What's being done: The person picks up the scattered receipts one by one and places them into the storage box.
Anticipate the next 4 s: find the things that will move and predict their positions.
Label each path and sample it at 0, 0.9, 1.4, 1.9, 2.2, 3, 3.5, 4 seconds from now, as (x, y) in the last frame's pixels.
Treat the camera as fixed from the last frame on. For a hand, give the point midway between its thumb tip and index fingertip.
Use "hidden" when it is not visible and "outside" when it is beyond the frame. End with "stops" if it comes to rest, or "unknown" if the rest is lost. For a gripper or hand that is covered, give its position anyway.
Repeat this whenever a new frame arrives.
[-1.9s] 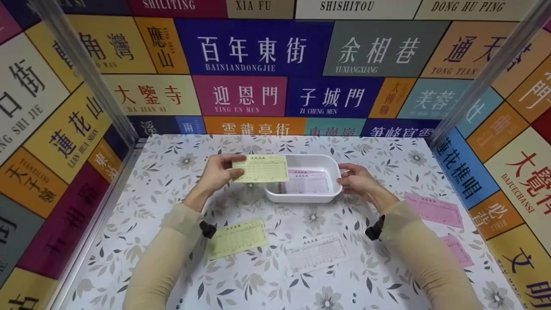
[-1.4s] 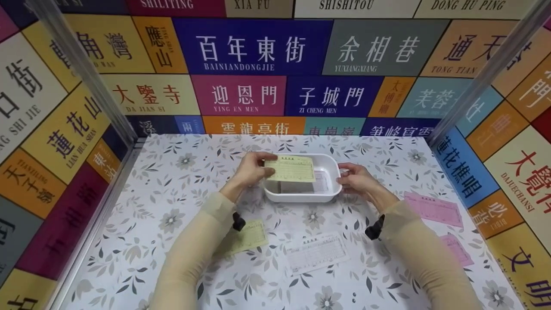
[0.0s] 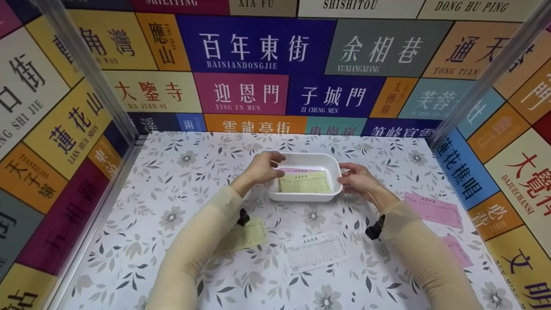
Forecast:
yellow paper receipt: (248, 235) (248, 235) (248, 235) (248, 235) (239, 235) (237, 227) (239, 228) (237, 216)
left hand: (290, 162) (256, 177) (243, 197) (233, 219) (230, 226) (225, 224) (223, 216) (224, 207)

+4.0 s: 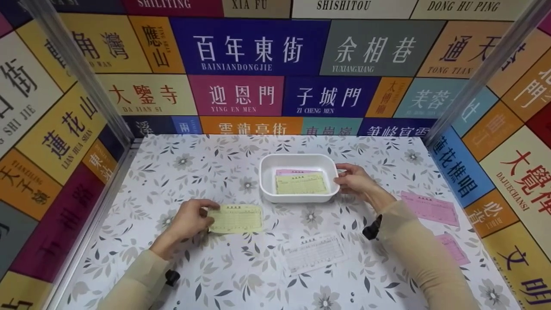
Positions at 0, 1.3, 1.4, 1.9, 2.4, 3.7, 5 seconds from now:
yellow paper receipt: (234, 219) (278, 188) (282, 185) (295, 171) (299, 175) (298, 185) (298, 185)
left hand: (221, 209) (258, 181) (263, 177) (278, 165) (288, 166) (292, 173) (303, 241)

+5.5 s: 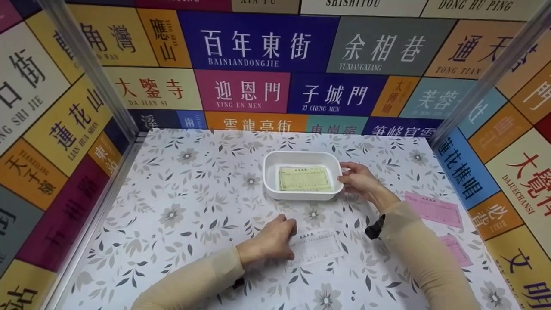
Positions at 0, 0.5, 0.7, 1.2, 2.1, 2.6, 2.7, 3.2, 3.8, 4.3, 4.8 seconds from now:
white paper receipt: (314, 246) (313, 243) (313, 242) (313, 236) (310, 224) (312, 207) (312, 199) (307, 176) (303, 178) (299, 179) (299, 179)
left hand: (298, 242) (296, 238) (296, 238) (298, 224) (298, 213) (299, 196) (298, 190) (295, 170) (293, 168) (288, 157) (272, 158)

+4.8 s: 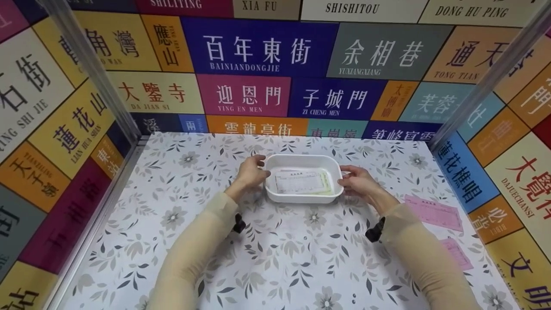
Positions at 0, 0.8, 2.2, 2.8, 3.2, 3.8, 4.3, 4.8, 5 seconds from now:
pink paper receipt: (434, 213) (434, 213) (434, 213) (434, 213) (429, 211) (429, 208) (427, 208) (415, 197) (408, 190)
right hand: (343, 170) (342, 171) (395, 188) (434, 200) (442, 205) (443, 203) (442, 207) (436, 191) (430, 185)

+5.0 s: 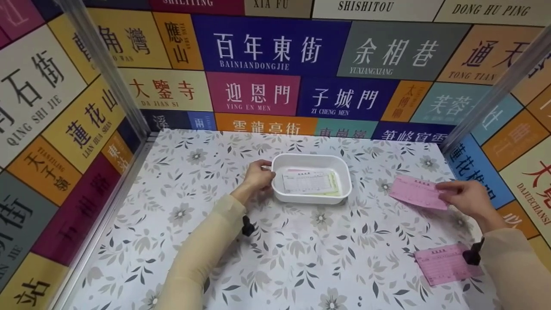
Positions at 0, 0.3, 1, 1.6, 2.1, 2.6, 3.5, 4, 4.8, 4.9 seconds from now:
pink paper receipt: (418, 193) (403, 181) (350, 173) (317, 180) (311, 180) (308, 186) stops
right hand: (441, 188) (425, 176) (371, 165) (336, 170) (328, 170) (335, 164) (390, 194) (420, 221) (455, 247) (453, 248)

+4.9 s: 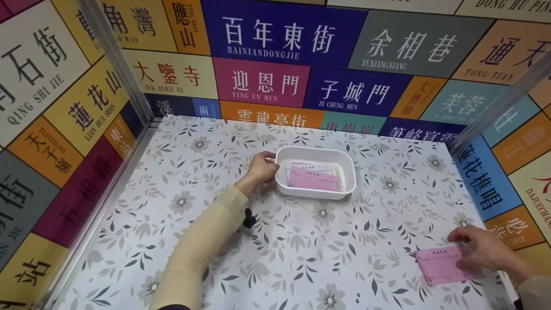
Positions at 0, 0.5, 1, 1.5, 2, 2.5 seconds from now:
pink paper receipt: (446, 265) (443, 259) (441, 254) (420, 221) (391, 187) (343, 171)
right hand: (456, 250) (460, 251) (453, 240) (444, 213) (414, 180) (365, 165)

